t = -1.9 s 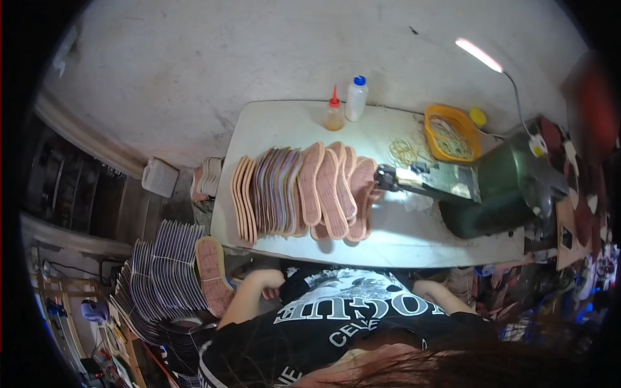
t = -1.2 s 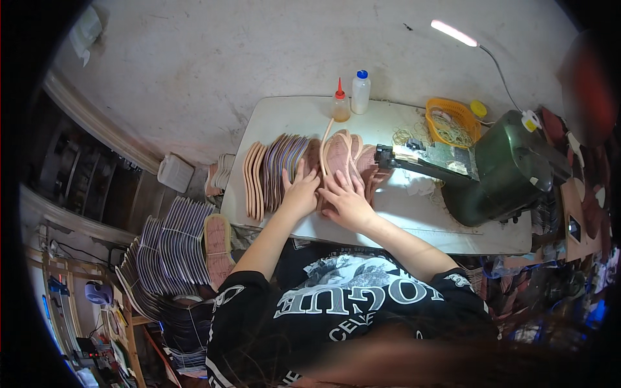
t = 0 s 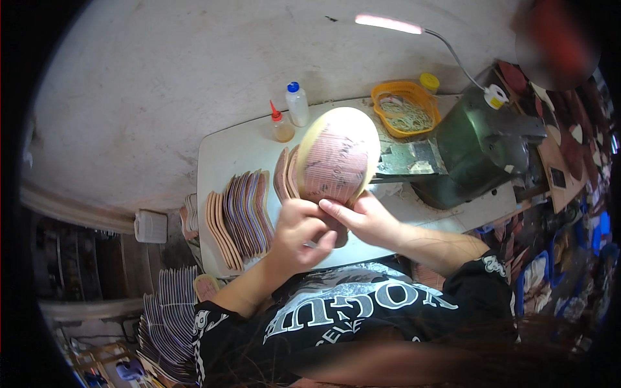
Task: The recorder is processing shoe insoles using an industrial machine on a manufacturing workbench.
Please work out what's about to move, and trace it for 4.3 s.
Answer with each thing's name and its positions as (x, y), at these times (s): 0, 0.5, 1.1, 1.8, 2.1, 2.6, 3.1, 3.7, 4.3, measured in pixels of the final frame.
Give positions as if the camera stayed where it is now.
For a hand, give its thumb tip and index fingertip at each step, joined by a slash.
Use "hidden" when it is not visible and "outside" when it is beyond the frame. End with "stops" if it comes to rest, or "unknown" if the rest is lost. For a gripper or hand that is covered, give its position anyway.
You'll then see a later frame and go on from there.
pink insole with tan edging: (335, 179) (340, 206) (339, 189) (352, 174) (349, 163) (336, 164) (331, 163) (313, 190) (365, 208)
left hand: (333, 237)/(324, 231) (326, 182)/(326, 169) (328, 169)/(320, 156) (344, 140)/(342, 137) (358, 149)/(359, 119) (350, 168)/(345, 159) (347, 166)/(338, 159) (341, 171)/(326, 178) (351, 170)/(333, 192)
right hand: (325, 204)/(315, 200) (365, 195)/(342, 203) (347, 192)/(342, 202) (358, 212)/(348, 221) (353, 188)/(340, 196) (356, 180)/(337, 189) (355, 182)/(337, 185) (360, 172)/(346, 179) (373, 234)/(364, 229)

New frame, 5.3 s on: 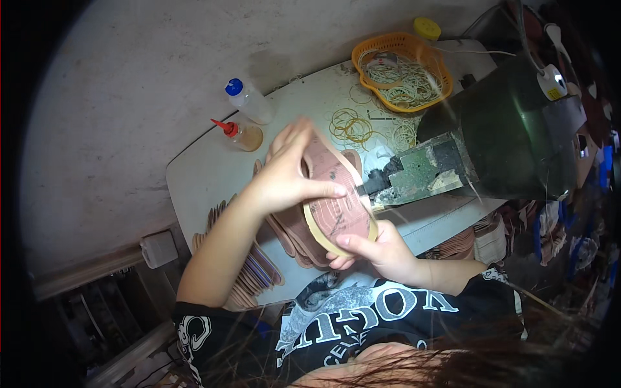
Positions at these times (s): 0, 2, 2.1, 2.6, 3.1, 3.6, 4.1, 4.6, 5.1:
pink insole with tan edging: (332, 189) (349, 221) (348, 213) (328, 203) (311, 243) (311, 241) (330, 236) (334, 224) (346, 196)
left hand: (327, 184)/(304, 127) (340, 210)/(331, 203) (340, 201)/(331, 194) (316, 166)/(315, 164) (313, 254)/(294, 227) (318, 253)/(293, 229) (333, 243)/(309, 217) (318, 205)/(302, 187) (324, 157)/(314, 153)
right hand: (341, 240)/(330, 245) (375, 246)/(365, 241) (380, 254)/(371, 251) (356, 246)/(342, 252) (345, 260)/(346, 256) (352, 260)/(349, 252) (371, 256)/(370, 253) (369, 270)/(361, 266) (380, 243)/(370, 248)

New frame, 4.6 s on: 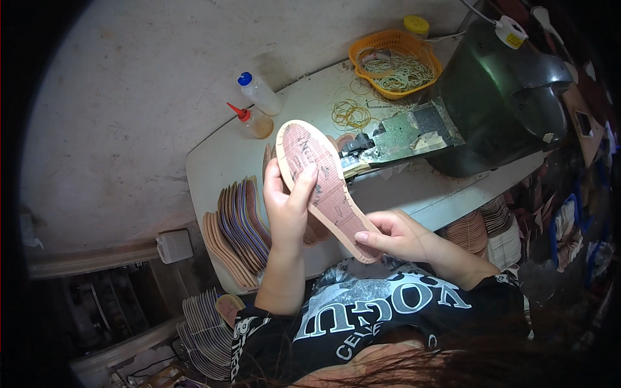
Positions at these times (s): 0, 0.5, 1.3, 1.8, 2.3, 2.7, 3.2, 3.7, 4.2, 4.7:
pink insole with tan edging: (328, 192) (342, 170) (285, 215) stops
pink insole with tan edging and white lines: hidden hidden (251, 208) (299, 217) (333, 214) (338, 189) (340, 175) (330, 160) (313, 161) (302, 173)
left hand: (309, 166)/(298, 154) (320, 132)/(314, 133) (273, 236)/(267, 235) (272, 222)/(271, 185) (322, 200)/(319, 174) (314, 164)/(309, 155) (322, 134)/(321, 129) (335, 146)/(334, 104) (328, 163)/(320, 153) (326, 167)/(313, 165)
right hand: (360, 236)/(355, 236) (370, 206)/(362, 215) (319, 264)/(332, 265) (327, 237)/(314, 220) (361, 221)/(354, 228) (356, 174)/(348, 187) (366, 224)/(354, 238) (349, 186)/(333, 197) (348, 169)/(329, 188) unknown

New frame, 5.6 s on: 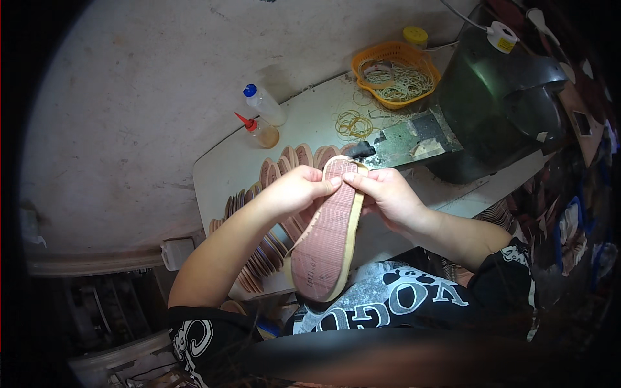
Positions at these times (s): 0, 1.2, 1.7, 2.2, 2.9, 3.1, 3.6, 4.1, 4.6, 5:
pink insole with tan edging and white lines: (327, 231) (334, 173) (332, 169) (309, 199) (351, 207) (349, 198) (314, 190) (286, 216) (283, 226) (278, 231)
left hand: (344, 179)/(341, 199) (336, 172)/(335, 154) (335, 165)/(334, 131) (336, 178)/(324, 181) (337, 184)/(322, 194) (332, 171)/(322, 180) (302, 151)/(315, 146) (252, 188)/(264, 179) (255, 195)/(269, 185) (262, 198)/(282, 186)
right hand: (351, 176)/(339, 187) (347, 207)/(337, 205) (342, 201)/(329, 201) (349, 177)/(331, 185) (350, 195)/(340, 187) (358, 213)/(349, 218) (337, 222)/(332, 233) (331, 224)/(310, 238) (311, 249)/(286, 232) (292, 249)/(264, 229)

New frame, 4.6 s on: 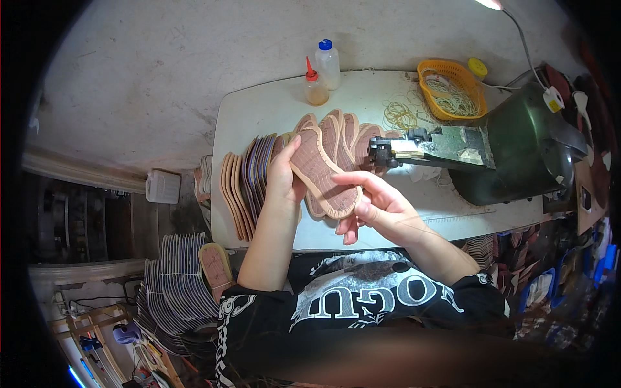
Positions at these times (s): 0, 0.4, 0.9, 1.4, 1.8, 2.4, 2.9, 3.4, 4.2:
pink insole with tan edging and white lines: (322, 175) (325, 178) (308, 165) (253, 185) (266, 230) (260, 218) (305, 164) (354, 151) (342, 180)
left hand: (297, 138)/(311, 136) (308, 142)/(330, 139) (290, 136)/(307, 125) (305, 174)/(312, 156) (344, 202)/(343, 177) (323, 203)/(325, 179) (343, 182)/(347, 174) (379, 145)/(363, 129) (376, 152)/(357, 157)
right hand: (363, 198)/(334, 177) (351, 190)/(320, 163) (329, 203)/(319, 178) (351, 181)/(350, 182) (354, 191)/(361, 192) (359, 195)/(359, 195) (376, 193)/(365, 187) (393, 174)/(379, 169) (397, 167)/(384, 173)

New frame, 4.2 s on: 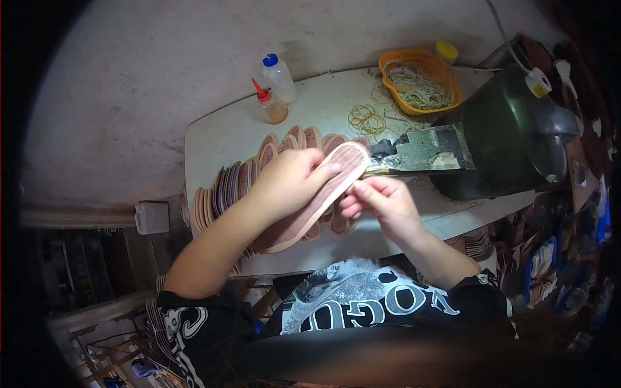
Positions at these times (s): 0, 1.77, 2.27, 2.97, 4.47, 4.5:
pink insole with tan edging and white lines: (312, 199) (275, 202) stops
pink insole with yellowish edging: hidden (250, 197) (290, 199) (338, 211) (349, 167) (349, 165)
left hand: (336, 174)/(317, 181) (263, 225)/(260, 230) (305, 250)/(272, 233) (325, 182)/(333, 162) (342, 116)/(310, 108) (347, 115)/(319, 99)
right hand: (361, 188)/(349, 195) (322, 260)/(318, 259) (330, 240)/(324, 230) (349, 231)/(335, 223) (366, 200)/(354, 209) (365, 198)/(353, 206)

